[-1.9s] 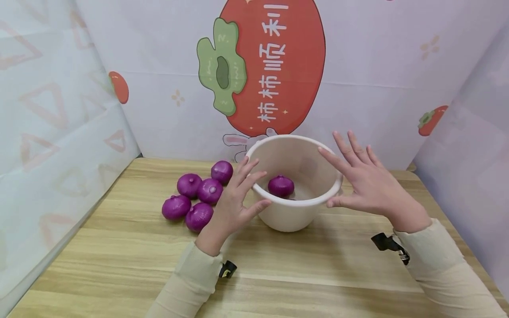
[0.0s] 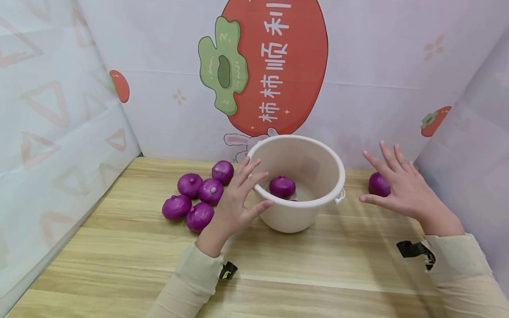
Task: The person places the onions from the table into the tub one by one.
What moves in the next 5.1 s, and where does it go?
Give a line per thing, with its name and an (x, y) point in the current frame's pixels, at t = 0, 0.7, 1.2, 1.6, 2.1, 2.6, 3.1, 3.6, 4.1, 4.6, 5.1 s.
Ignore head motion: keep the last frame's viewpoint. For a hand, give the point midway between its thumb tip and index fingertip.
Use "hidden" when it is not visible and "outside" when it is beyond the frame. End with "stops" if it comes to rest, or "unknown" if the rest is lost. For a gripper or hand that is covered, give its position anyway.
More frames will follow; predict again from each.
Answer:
right hand: (365, 177) (369, 176) (372, 177) (373, 177) (372, 179) (369, 180) (369, 181) (369, 183) (369, 184) (373, 185) (377, 186)

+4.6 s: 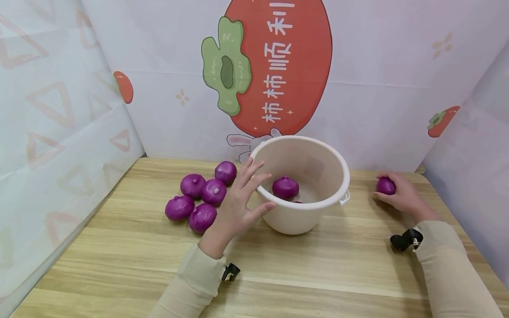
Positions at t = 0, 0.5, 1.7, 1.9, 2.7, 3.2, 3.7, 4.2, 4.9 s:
purple onion: (387, 186) (392, 188) (397, 185) (398, 184) (403, 181) (402, 180) (404, 177) (402, 174) (394, 169)
right hand: (378, 187) (383, 188) (389, 183) (389, 182) (395, 179) (393, 178) (394, 174) (393, 170) (386, 166)

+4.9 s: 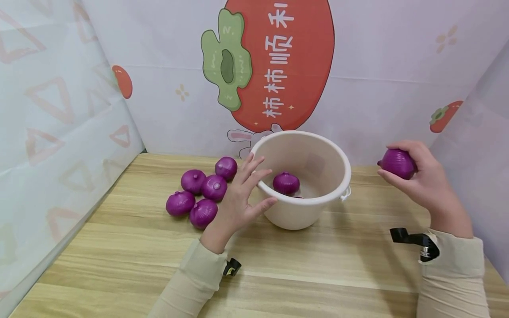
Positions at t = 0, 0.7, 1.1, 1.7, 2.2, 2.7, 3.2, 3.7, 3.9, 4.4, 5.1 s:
purple onion: (398, 164) (385, 161) (374, 156) (344, 159) (334, 162) (316, 191) stops
left hand: (273, 187) (273, 186) (273, 187) (273, 187) (273, 187) (273, 187) (273, 187) (274, 186) (274, 186) (273, 186) (254, 184)
right hand: (388, 161) (375, 158) (364, 155) (332, 160) (321, 165) (322, 163) (322, 168) (329, 172) (331, 172) unknown

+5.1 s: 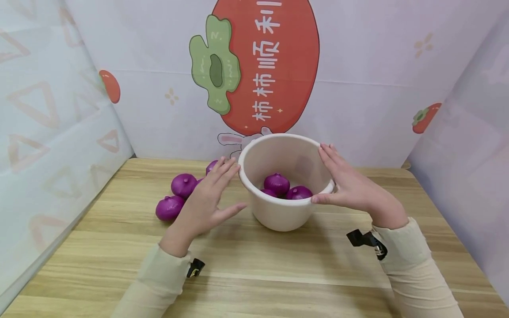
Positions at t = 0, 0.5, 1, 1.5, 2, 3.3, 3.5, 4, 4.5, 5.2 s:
purple onion: (194, 217) (194, 217) (194, 217) (194, 217) (194, 217) (195, 222) (196, 221) (193, 216) (189, 208) (187, 201)
left hand: (243, 186) (230, 194) (214, 207) (209, 213) (204, 215) (204, 224) (204, 223) (202, 219) (198, 211) (196, 204)

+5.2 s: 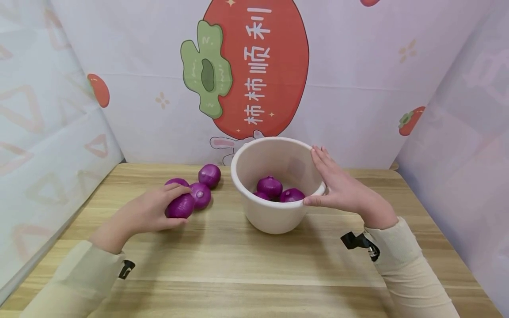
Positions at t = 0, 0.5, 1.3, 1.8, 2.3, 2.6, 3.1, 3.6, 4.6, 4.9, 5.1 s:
purple onion: (180, 206) (180, 198) (180, 177) (182, 167) (190, 160) (196, 157) (204, 154) (217, 152) (250, 161) (254, 165) (256, 167)
left hand: (189, 208) (190, 200) (189, 180) (191, 171) (199, 163) (204, 160) (213, 157) (227, 155) (260, 164) (264, 170) (265, 171)

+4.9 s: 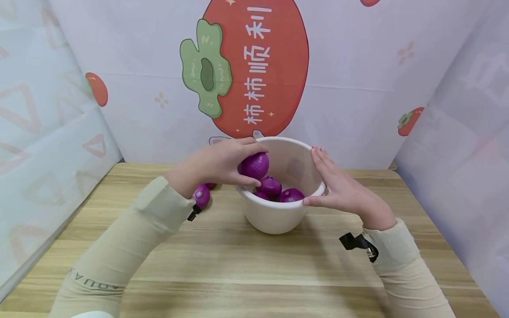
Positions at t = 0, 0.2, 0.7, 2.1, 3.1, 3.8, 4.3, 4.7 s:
purple onion: (254, 165) (255, 167) (257, 183) stops

